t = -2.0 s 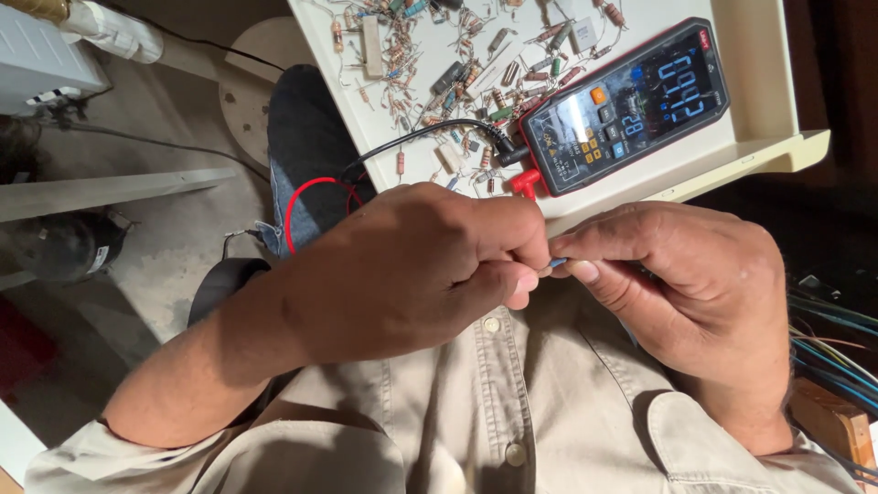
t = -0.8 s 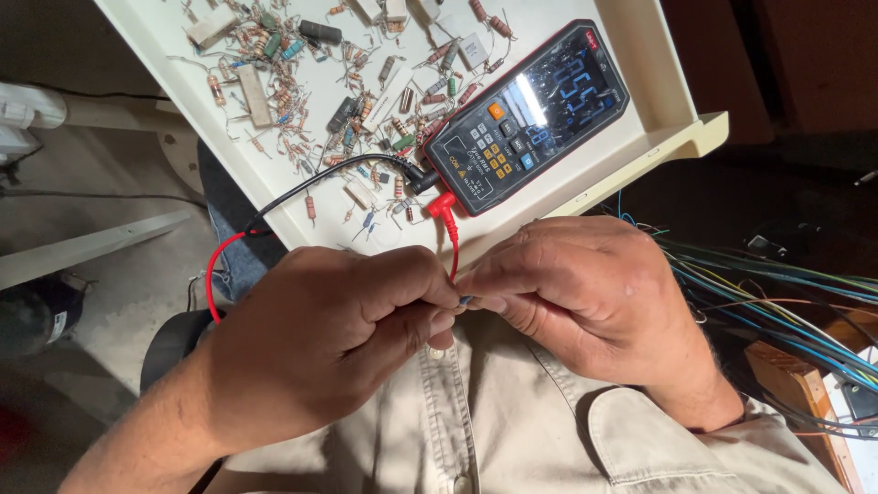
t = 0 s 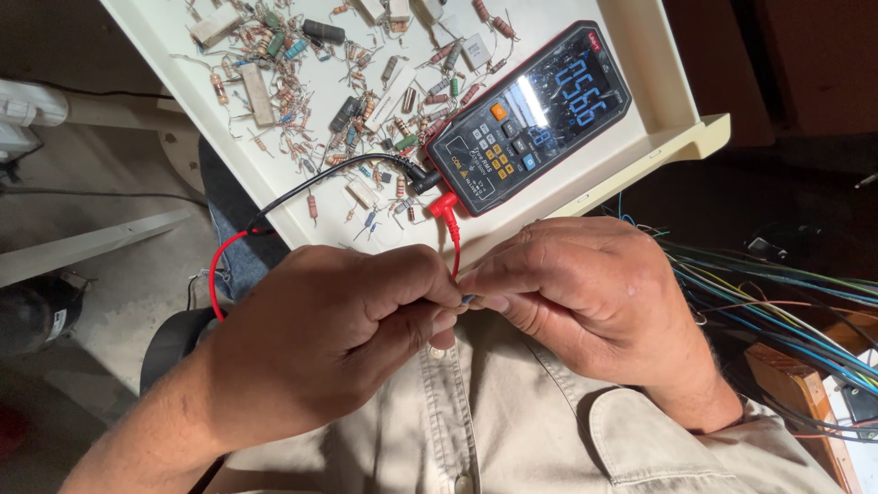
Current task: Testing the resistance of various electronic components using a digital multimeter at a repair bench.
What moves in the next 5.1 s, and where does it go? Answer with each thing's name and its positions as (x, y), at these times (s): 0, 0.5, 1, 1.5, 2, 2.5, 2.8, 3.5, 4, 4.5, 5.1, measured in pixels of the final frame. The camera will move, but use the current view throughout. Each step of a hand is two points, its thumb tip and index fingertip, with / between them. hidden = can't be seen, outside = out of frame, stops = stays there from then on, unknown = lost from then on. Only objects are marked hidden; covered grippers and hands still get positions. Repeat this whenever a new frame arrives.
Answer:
dark grey cylindrical resistor: (324, 30) (324, 30) (324, 30) (324, 30) (324, 30) (368, 93) (397, 134) (472, 239) (498, 242) (490, 239) (483, 246)
test probe with red lead: hidden hidden hidden hidden (36, 274) (98, 167) (119, 161) hidden hidden hidden hidden
left hand: (447, 312)/(437, 324) (442, 310)/(441, 324) (442, 331)/(428, 328) (433, 314)/(421, 308) (286, 149)/(279, 182) (276, 88)/(290, 72) (360, 117)/(363, 125) (442, 255)/(436, 244) (366, 308)/(410, 248) (405, 295)/(472, 214) (429, 289)/(451, 248)
right hand: (487, 298)/(468, 289) (491, 292)/(474, 286) (505, 299)/(473, 287) (510, 296)/(476, 275) unknown

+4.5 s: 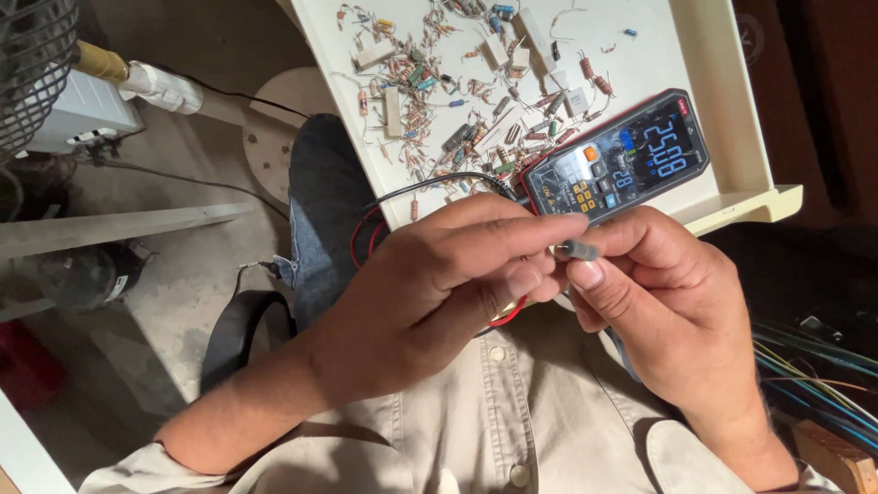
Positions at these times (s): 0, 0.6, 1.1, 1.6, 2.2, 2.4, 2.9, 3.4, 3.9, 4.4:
dark grey cylindrical resistor: (580, 250) (570, 257) (548, 273) (541, 277) (539, 277) (540, 280) (497, 278) hidden hidden hidden
grey cylindrical resistor with long lead: (457, 137) (457, 137) (457, 137) (457, 137) (457, 137) (457, 137) (457, 137) (457, 137) (456, 147) (455, 159)
test probe with red lead: hidden hidden hidden hidden hidden hidden hidden (248, 208) (257, 193) (322, 208)
left hand: (531, 271)/(579, 222) (538, 276)/(551, 250) (523, 289)/(515, 268) (520, 291)/(512, 274) (519, 289)/(509, 272) (520, 292)/(511, 273) (465, 279)/(469, 269) (401, 213)/(407, 212) (407, 180)/(415, 177) (418, 179)/(432, 156)
right hand: (575, 267)/(576, 272) (567, 270)/(562, 265) (565, 281)/(543, 267) (557, 287)/(534, 261) (553, 287)/(533, 259) (555, 286)/(535, 263) (568, 305)/(554, 260) (598, 293)/(580, 264) (621, 292)/(600, 259) (592, 277)/(581, 254)

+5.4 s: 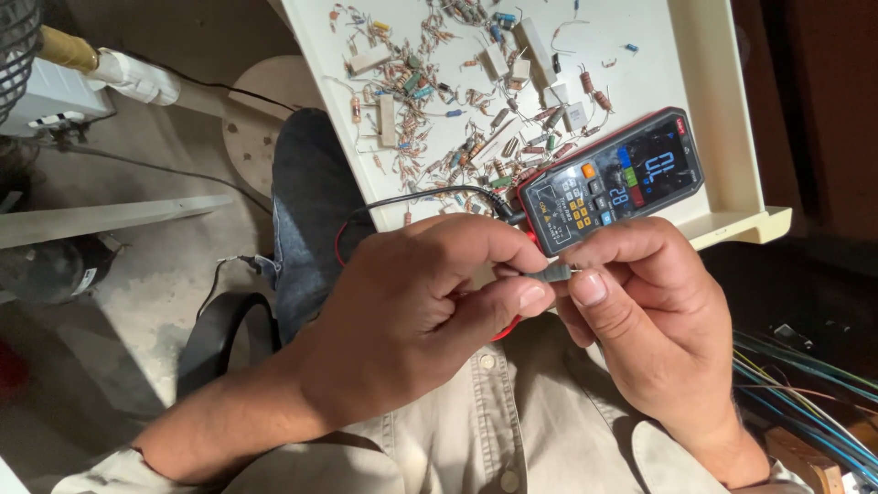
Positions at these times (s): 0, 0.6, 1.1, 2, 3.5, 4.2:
grey cylindrical resistor with long lead: (551, 273) (553, 275) (557, 274) (576, 273) (551, 302) (530, 320)
test probe with red lead: (505, 272) hidden hidden hidden (517, 317) hidden
left hand: (539, 293)/(534, 276) (531, 293)/(535, 281) (535, 295)/(537, 281) (485, 287)/(527, 275) (501, 314)/(493, 325) (491, 318)/(491, 333)
right hand: (583, 280)/(582, 261) (584, 283)/(587, 274) (581, 287)/(590, 275) (604, 283)/(620, 270) (572, 306)/(590, 302) (567, 327)/(557, 315)

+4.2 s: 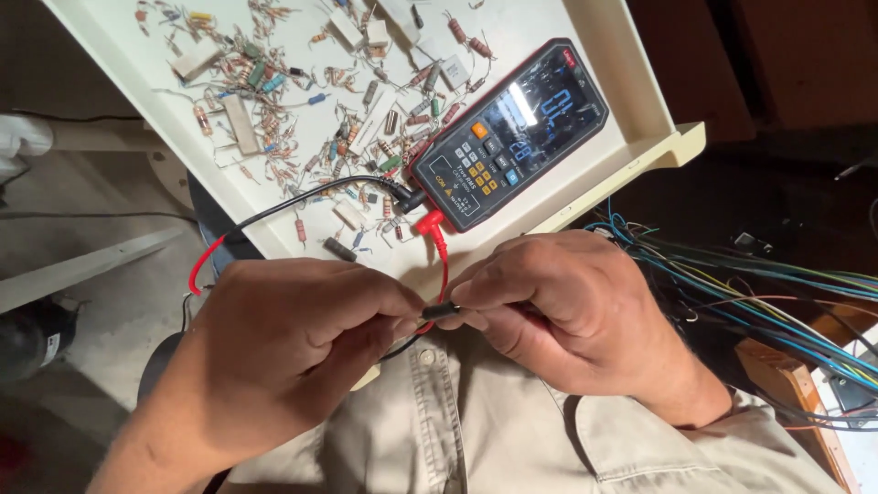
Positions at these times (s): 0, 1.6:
grey cylindrical resistor with long lead: (439, 312) (389, 288)
left hand: (399, 318)/(407, 332) (369, 331)/(346, 334)
right hand: (480, 310)/(471, 298) (549, 253)/(554, 215)

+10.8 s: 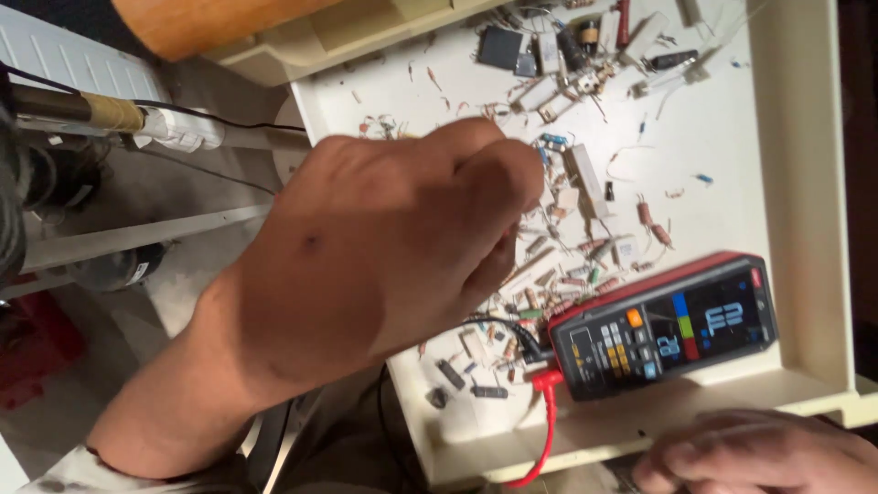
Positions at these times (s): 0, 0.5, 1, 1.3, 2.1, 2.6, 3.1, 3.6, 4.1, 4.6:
small beige banded resistor: hidden hidden (588, 451) (609, 430) (609, 424) (607, 423) (602, 424) (595, 427) (579, 433) (577, 434)
test probe with red lead: (391, 289) (528, 457) (537, 472) (473, 448) (319, 392) (319, 393) (324, 388) (323, 388) (325, 405) (328, 405)
left hand: (489, 220)/(490, 209) (568, 469)/(554, 446) outside/(573, 483) outside/(605, 476) (576, 463)/(571, 443) (558, 445)/(539, 459) (548, 437)/(537, 451) (552, 436)/(564, 440) (541, 423)/(548, 438) (540, 419)/(545, 439)
right hand: (685, 493)/(650, 455) (592, 467)/(573, 413) (588, 447)/(588, 444) (608, 440)/(606, 443) (609, 426)/(617, 416) (609, 425)/(622, 418) (607, 430)/(617, 424) (603, 438)/(610, 432) (598, 451)/(595, 428) (595, 448)/(594, 428)

